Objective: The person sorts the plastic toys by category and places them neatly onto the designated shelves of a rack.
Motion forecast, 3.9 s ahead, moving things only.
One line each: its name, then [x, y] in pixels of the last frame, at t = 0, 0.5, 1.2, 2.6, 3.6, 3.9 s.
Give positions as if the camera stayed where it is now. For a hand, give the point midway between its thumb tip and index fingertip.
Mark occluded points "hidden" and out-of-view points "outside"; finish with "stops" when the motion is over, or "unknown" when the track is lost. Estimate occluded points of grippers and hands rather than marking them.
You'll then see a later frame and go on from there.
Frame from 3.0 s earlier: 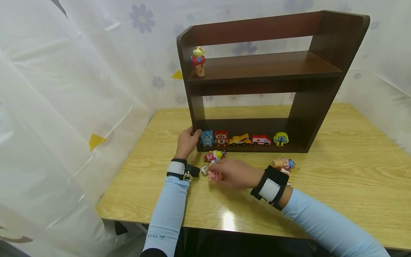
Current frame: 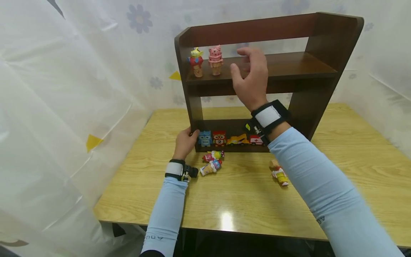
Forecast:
blue and white ice cream cone toy with red cherry: [211, 168] [211, 168] [211, 168] [211, 166] [226, 139] [231, 112]
right hand: [236, 58] [221, 117] [214, 159] [212, 163] [227, 133] [231, 105]

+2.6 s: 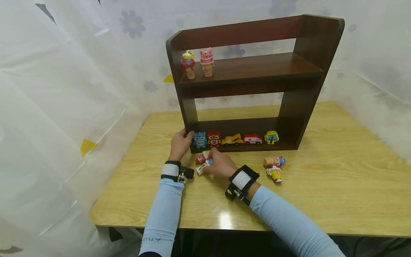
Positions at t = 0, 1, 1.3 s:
blue and white ice cream cone toy with red cherry: [206, 166] [220, 139] [223, 111]
right hand: [207, 163] [221, 132] [222, 105]

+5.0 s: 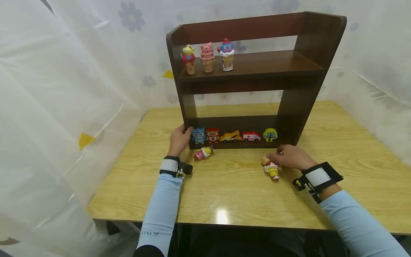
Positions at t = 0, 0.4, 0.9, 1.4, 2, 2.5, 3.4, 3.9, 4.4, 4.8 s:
blue long-eared ice cream cone toy with pink cream: [270, 160] [271, 158] [268, 155] [268, 151] [270, 88] [257, 47] [251, 54] stops
right hand: [274, 154] [269, 153] [267, 150] [267, 147] [268, 83] [258, 40] [253, 49] [261, 45] [232, 96] [211, 135]

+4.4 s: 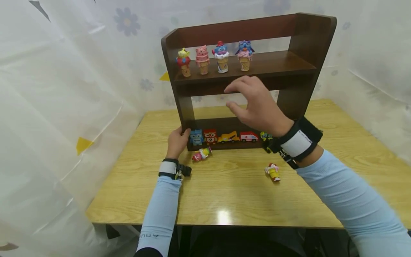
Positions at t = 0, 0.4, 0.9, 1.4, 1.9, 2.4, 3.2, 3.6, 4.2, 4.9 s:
pink bear ice cream cone toy: [202, 154] [202, 154] [202, 154] [198, 156] [201, 155] [206, 155] [225, 139] [246, 107] [270, 48] [267, 51]
right hand: [227, 97] [208, 136] [201, 151] [201, 155] [205, 157] [211, 159] [224, 142] [244, 109] [271, 49] [271, 46]

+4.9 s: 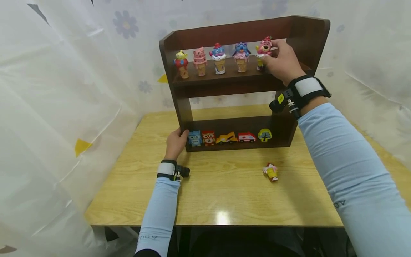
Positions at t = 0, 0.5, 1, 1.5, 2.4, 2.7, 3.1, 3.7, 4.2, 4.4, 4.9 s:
red-topped yellow ice cream cone toy: [271, 172] [271, 172] [271, 172] [271, 172] [270, 171] [270, 171] [265, 169] [263, 167] [266, 146] [278, 118] [289, 64]
right hand: [267, 48] [276, 46] [291, 62] [271, 95] [268, 166] [269, 171] [263, 169] [258, 170] [265, 147] [276, 119] [290, 59]

